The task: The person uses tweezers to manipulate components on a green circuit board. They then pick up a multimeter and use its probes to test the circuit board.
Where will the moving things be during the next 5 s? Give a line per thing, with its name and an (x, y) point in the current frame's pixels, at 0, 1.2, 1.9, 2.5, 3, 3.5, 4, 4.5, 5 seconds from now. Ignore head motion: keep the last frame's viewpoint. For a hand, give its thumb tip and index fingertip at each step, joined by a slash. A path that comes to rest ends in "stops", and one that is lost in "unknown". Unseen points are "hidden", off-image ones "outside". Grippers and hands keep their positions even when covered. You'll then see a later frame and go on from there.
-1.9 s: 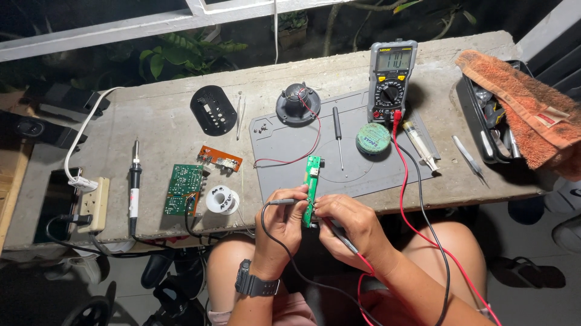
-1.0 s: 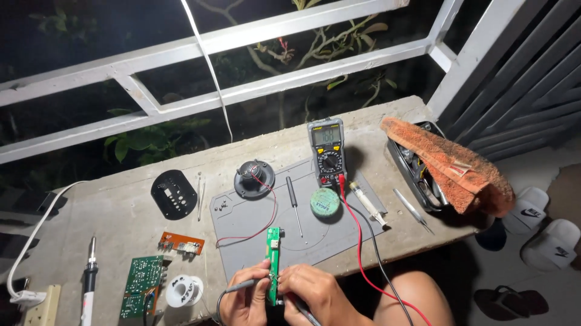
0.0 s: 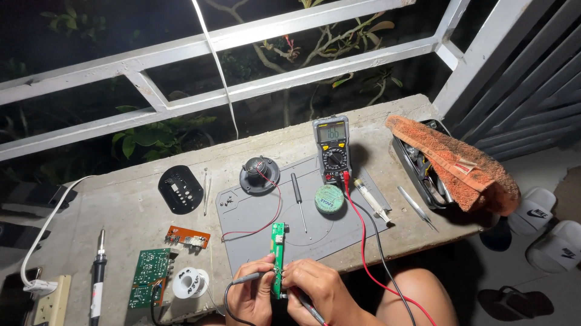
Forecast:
multimeter probe with red lead: (310, 307) (309, 308) (312, 298) (313, 297) (314, 296) (313, 298) (313, 298) (312, 298) (318, 291)

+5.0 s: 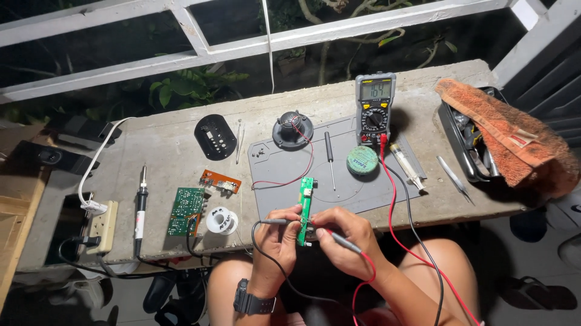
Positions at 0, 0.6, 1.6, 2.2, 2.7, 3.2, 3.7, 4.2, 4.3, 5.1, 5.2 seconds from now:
multimeter probe with black lead: (277, 222) (401, 262) hidden hidden hidden hidden hidden hidden hidden hidden hidden
multimeter probe with red lead: (343, 241) (420, 259) hidden hidden hidden hidden hidden hidden hidden hidden hidden
left hand: (295, 222)/(297, 218) (394, 286)/(391, 280) (441, 312)/(443, 300) (474, 263)/(461, 228) (447, 297)/(444, 271) (330, 264)/(333, 257) (314, 231)/(295, 210) (316, 230)/(297, 209) (316, 229)/(297, 209) (310, 228)/(286, 211) (308, 229)/(285, 213)
right hand: (320, 232)/(316, 226) (399, 247)/(383, 270) (481, 263)/(484, 263) (472, 261)/(481, 252) (450, 234)/(445, 233) (438, 238)/(436, 228) (337, 229)/(337, 202) (359, 213)/(371, 189) (361, 212)/(371, 190) (337, 225)/(342, 226) (338, 225)/(342, 225)

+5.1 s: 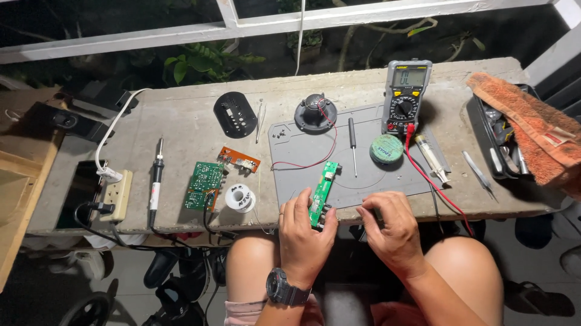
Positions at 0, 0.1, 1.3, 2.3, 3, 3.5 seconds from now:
narrow green circuit board: (322, 194) (322, 194) (326, 191) (325, 192) (340, 187) (346, 189)
left hand: (330, 209)/(308, 190) (329, 209)/(307, 191) (301, 199)/(316, 196) (302, 199)/(318, 197) (332, 207)/(325, 187) (324, 202)/(332, 186)
right hand: (360, 206)/(365, 208) (361, 207)/(365, 207) (362, 206)/(365, 207) (360, 206)/(364, 209) (380, 199)/(394, 171) (375, 198)/(372, 184)

